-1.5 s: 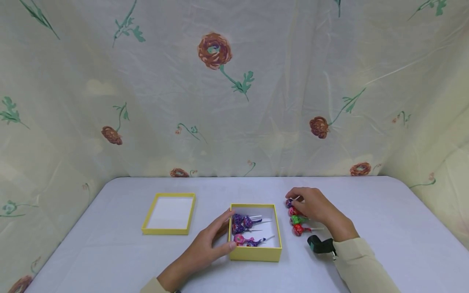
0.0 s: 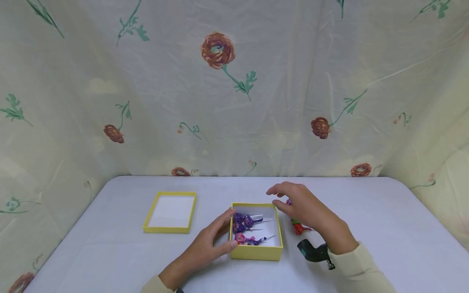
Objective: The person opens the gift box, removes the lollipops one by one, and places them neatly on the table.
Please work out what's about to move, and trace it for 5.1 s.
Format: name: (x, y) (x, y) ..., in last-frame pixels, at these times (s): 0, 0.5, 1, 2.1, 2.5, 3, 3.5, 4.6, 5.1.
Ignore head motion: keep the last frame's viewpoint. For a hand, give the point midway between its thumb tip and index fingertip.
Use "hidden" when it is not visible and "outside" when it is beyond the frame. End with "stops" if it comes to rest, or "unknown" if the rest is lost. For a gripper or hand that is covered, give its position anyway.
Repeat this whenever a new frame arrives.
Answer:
right hand: (272, 196) (264, 200) (256, 207) (252, 213) stops

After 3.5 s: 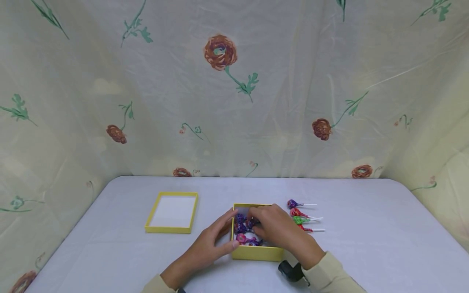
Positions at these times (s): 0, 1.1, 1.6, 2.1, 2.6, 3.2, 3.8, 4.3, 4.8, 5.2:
purple lollipop: (249, 223) (250, 223) (250, 221) (250, 219) (250, 217) (253, 214) (267, 217) (281, 219) (295, 223) (301, 229)
right hand: (254, 219) (254, 219) (252, 217) (251, 215) (250, 213) (254, 210) (267, 213) (280, 215) (294, 220) (298, 224)

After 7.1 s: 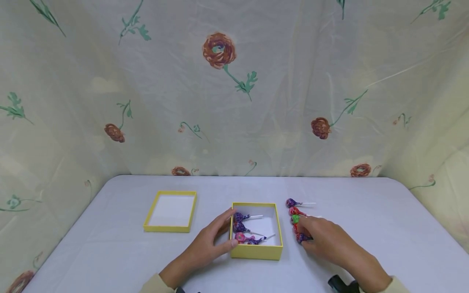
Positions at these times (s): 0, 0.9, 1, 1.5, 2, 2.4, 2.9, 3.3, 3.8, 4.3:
right hand: (301, 235) (302, 235) (302, 235) (301, 235) (293, 229) (282, 222) (264, 213) (252, 211) (246, 214) (245, 217)

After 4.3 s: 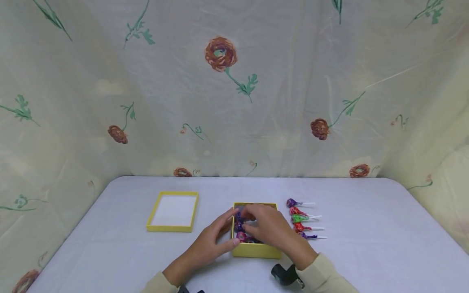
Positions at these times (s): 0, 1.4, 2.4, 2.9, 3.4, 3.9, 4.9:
purple lollipop: (240, 227) (243, 227) (245, 226) (246, 223) (246, 217) (260, 208) (297, 197)
right hand: (246, 217) (248, 222) (248, 221) (247, 219) (248, 212) (261, 204) (295, 194)

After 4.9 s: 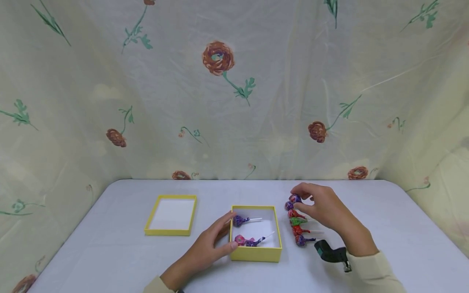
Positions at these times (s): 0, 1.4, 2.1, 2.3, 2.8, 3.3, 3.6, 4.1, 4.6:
purple lollipop: (295, 199) (307, 210) stops
right hand: (293, 197) (304, 209) (304, 207) stops

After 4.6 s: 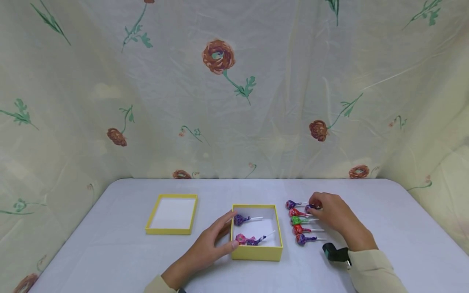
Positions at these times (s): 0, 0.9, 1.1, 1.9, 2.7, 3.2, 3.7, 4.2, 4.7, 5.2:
right hand: (308, 204) (309, 203) (308, 201) (296, 196) (276, 202) (261, 210) (250, 219) (246, 223) (245, 227) (244, 231)

